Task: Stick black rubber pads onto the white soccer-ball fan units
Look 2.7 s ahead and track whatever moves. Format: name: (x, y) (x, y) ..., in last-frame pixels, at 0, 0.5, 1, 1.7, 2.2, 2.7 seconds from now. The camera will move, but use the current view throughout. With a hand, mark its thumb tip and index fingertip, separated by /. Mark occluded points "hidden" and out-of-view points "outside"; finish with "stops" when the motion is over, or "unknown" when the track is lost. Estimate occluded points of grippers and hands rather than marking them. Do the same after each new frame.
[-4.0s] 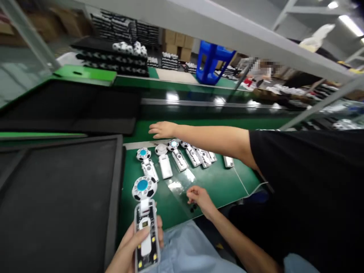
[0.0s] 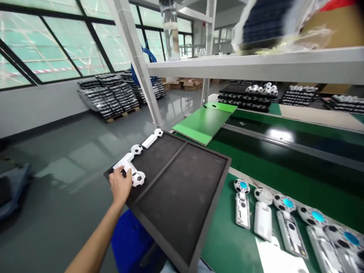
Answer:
white soccer-ball fan unit: (131, 173) hidden hidden (266, 255) (261, 252) (258, 250)
small black rubber pad: hidden hidden outside (272, 271) (260, 264) (257, 262)

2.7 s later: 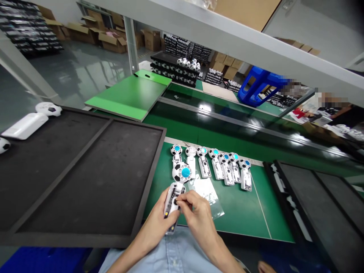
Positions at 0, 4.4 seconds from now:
white soccer-ball fan unit: (3, 145) (173, 205)
left hand: (176, 209)/(175, 186) (176, 223)/(178, 200)
right hand: (181, 201)/(175, 203) (181, 219)/(184, 215)

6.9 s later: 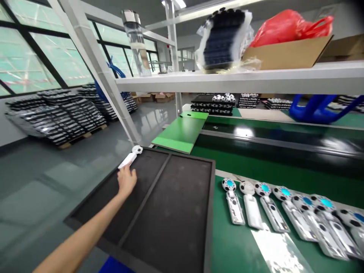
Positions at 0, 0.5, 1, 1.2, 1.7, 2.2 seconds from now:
white soccer-ball fan unit: (130, 158) (162, 180) (201, 209) (234, 240) (237, 250) (236, 248)
small black rubber pad: hidden hidden hidden outside (247, 269) (238, 265)

